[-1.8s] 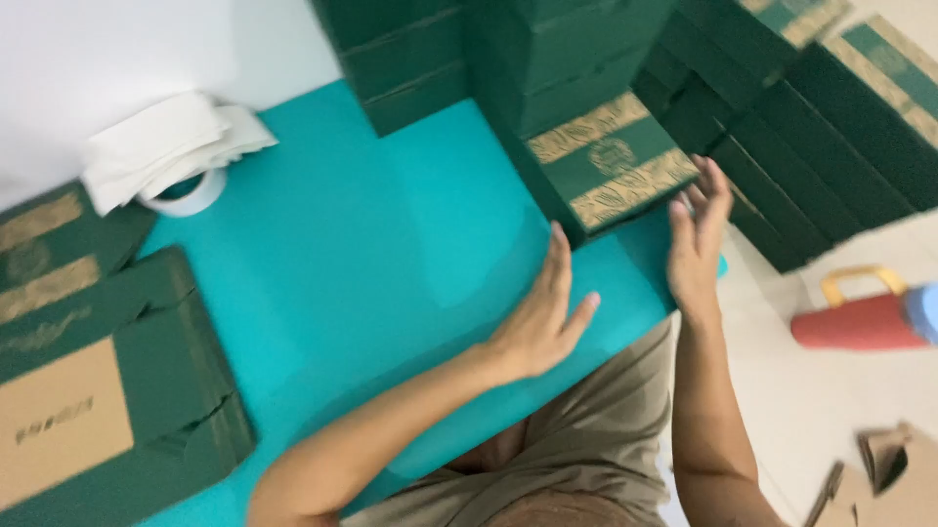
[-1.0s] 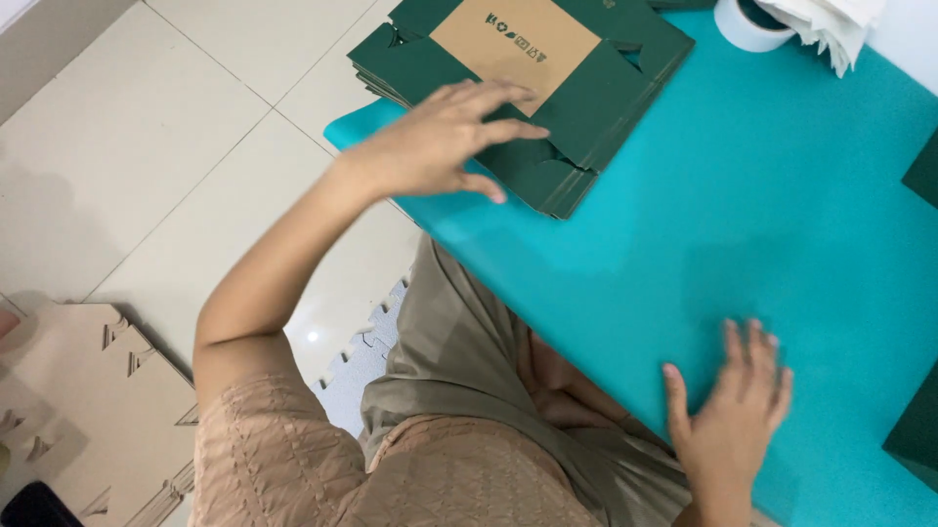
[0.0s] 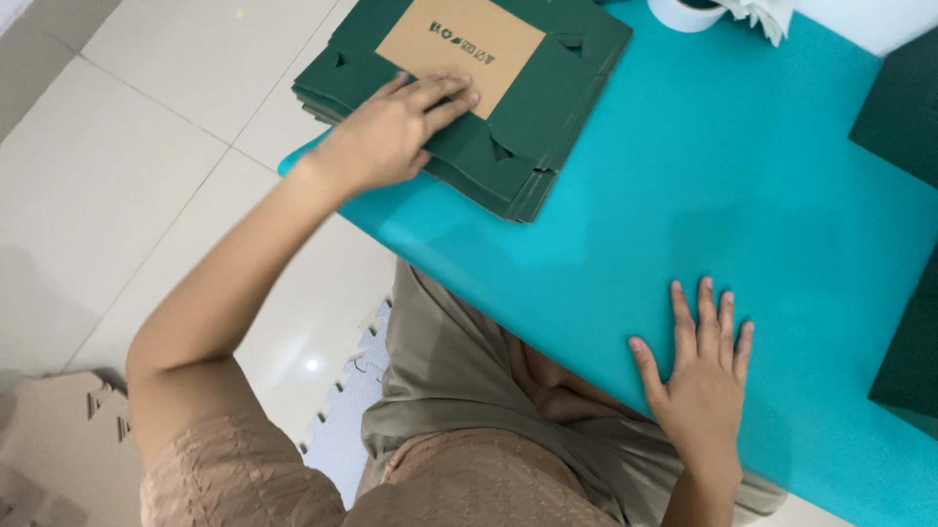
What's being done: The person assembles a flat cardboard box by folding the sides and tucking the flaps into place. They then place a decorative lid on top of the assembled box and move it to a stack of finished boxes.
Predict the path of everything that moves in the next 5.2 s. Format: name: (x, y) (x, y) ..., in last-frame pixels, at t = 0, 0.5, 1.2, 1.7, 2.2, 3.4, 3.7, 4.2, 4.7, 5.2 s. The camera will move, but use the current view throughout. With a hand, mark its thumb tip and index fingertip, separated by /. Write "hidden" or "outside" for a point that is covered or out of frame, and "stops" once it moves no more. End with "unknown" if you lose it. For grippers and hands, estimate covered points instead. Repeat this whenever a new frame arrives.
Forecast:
green and brown cardboard box blank: (469, 56) outside (723, 218) (754, 232) (737, 224) (747, 227) (750, 227) (748, 231) (753, 233) (745, 233)
left hand: (427, 157)/(473, 96) (356, 38)/(434, 0) (610, 331)/(618, 323) (606, 367)/(658, 299) (642, 308)/(617, 297) (670, 386)/(683, 287) (662, 401)/(682, 307) (644, 395)/(666, 319) (631, 374)/(650, 298) (644, 350)/(666, 262)
right hand: (635, 343)/(677, 287) (641, 345)/(684, 288) (802, 397)/(854, 335) (610, 387)/(668, 317) (722, 358)/(720, 328) (641, 403)/(719, 319) (634, 410)/(697, 328) (615, 424)/(666, 336) (680, 403)/(705, 352) (709, 378)/(754, 333)

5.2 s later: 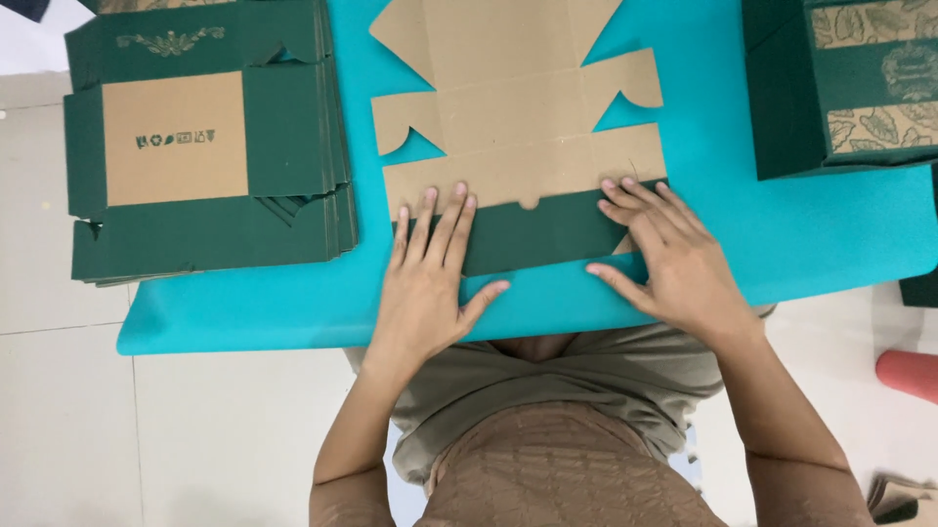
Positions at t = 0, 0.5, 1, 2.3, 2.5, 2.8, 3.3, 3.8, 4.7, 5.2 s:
green and brown cardboard box blank: (516, 124) (523, 194) (523, 147) (519, 138) (515, 135) (516, 148) (498, 163) (498, 162) (490, 159) (488, 160)
left hand: (513, 286)/(475, 197) (439, 327)/(473, 282) (448, 160)/(466, 121) (499, 203)/(488, 124) (503, 209)/(486, 126) (487, 227)/(494, 162) (511, 148)/(505, 74) stops
right hand: (588, 267)/(598, 201) (631, 332)/(596, 288) (619, 150)/(629, 148) (529, 210)/(513, 140) (529, 183)/(507, 128) (536, 175)/(531, 131) (521, 202)/(528, 144) (623, 124)/(614, 86) (586, 143)/(563, 84) (557, 216)/(564, 123)

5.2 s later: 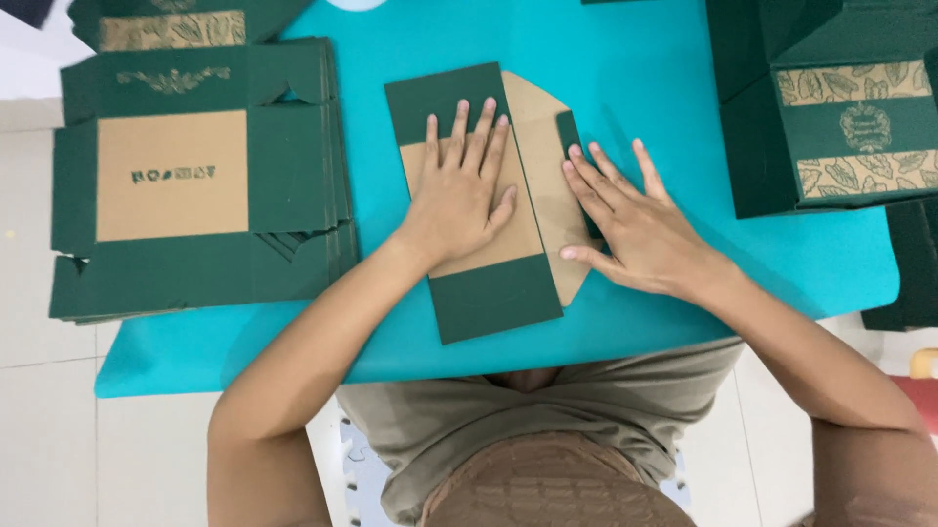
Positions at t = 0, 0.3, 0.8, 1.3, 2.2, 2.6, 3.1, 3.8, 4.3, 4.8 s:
green and brown cardboard box blank: (491, 199) (490, 199) (489, 199) (489, 200) (498, 189) (510, 187) stops
left hand: (513, 194)/(506, 121) (522, 187)/(510, 120) (521, 187)/(511, 119) (549, 219)/(544, 218) (342, 211)/(361, 211) (348, 240)/(376, 219) (536, 249)/(536, 199) (628, 320)/(595, 239) (632, 287)/(602, 236) (655, 289)/(610, 236)
right hand: (558, 254)/(564, 168) (568, 275)/(569, 184) (583, 315)/(586, 226) (583, 232)/(599, 226) (663, 201)/(656, 169) (644, 228)/(637, 199) (625, 237)/(640, 203) (623, 265)/(624, 226) (659, 249)/(644, 227) (662, 252)/(646, 226)

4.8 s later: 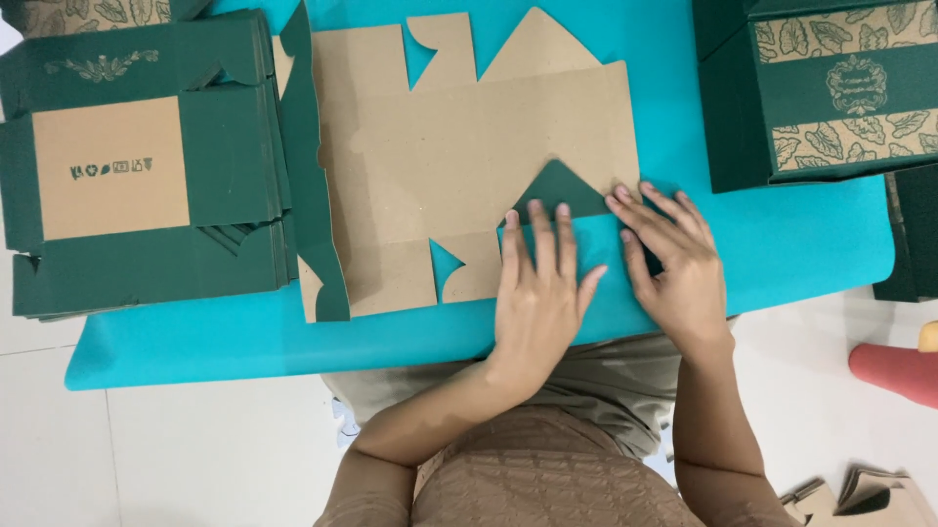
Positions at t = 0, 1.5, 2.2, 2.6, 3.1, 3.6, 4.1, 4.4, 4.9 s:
green and brown cardboard box blank: (457, 161) (449, 164) (445, 156) (449, 158) (451, 160) (438, 163) (467, 155) (470, 150) (476, 147)
left hand: (613, 269)/(565, 213) (445, 287)/(415, 230) (478, 297)/(439, 246) (531, 294)/(477, 215) (525, 302)/(459, 221) (433, 318)/(351, 222) (386, 300)/(349, 249) (373, 205)/(329, 199) (456, 267)/(422, 217)
right hand: (623, 228)/(603, 201) (575, 251)/(575, 240) (493, 218)/(545, 206) (516, 227)/(534, 205) (524, 238)/(528, 202) (513, 256)/(488, 218) (552, 241)/(539, 204) (514, 258)/(506, 222) (509, 252)/(479, 218)

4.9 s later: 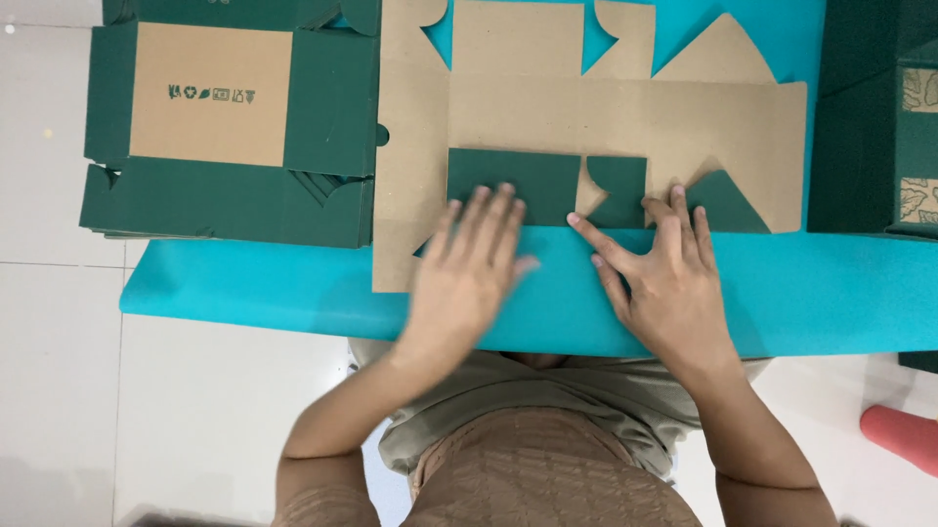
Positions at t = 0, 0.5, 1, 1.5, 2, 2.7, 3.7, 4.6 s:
green and brown cardboard box blank: (591, 143) (589, 149) (588, 151) (586, 146) (582, 147) (590, 143) (589, 143) (528, 138)
left hand: (540, 260)/(517, 204) (589, 290)/(566, 215) (562, 287)/(521, 209) (499, 301)/(482, 222) (412, 225)/(393, 198) (482, 267)/(433, 202) (383, 233)/(396, 190) (327, 200)/(354, 161)
right hand: (597, 255)/(577, 216) (597, 256)/(573, 218) (598, 259)/(575, 219) (603, 258)/(576, 221) (601, 259)/(575, 220) (604, 259)/(578, 218) (605, 258)/(578, 219) (552, 259)/(524, 223)

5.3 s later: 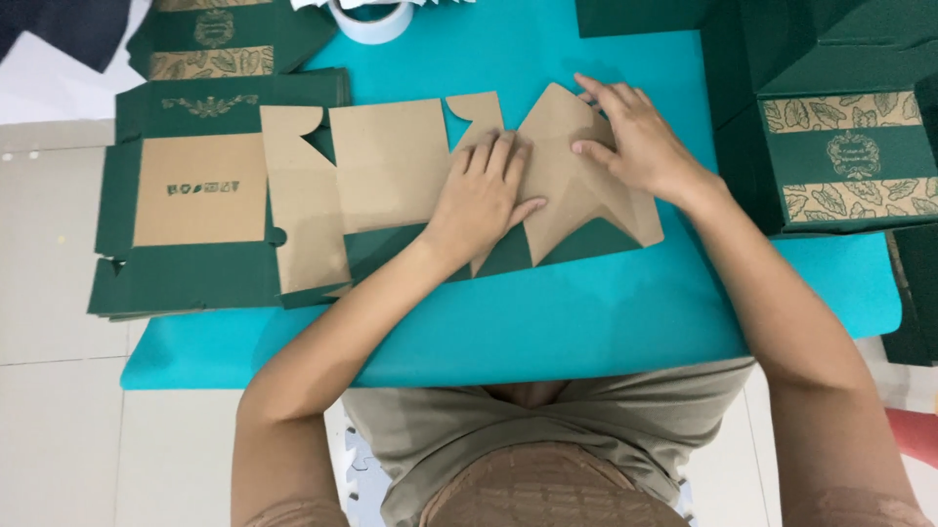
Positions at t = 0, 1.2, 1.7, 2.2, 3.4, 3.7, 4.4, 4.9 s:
green and brown cardboard box blank: (457, 190) (460, 192) (457, 195) (468, 197) (466, 205) (469, 203) (471, 204) (473, 215)
left hand: (547, 203)/(525, 140) (543, 199)/(530, 148) (540, 198)/(531, 146) (570, 231)/(564, 166) (519, 192)/(495, 169) (514, 192)/(502, 155) (403, 157)/(389, 66) (399, 182)/(421, 157)
right hand: (575, 145)/(576, 82) (586, 157)/(549, 139) (603, 160)/(581, 135) (580, 164)/(570, 137) (569, 167)/(523, 154) stops

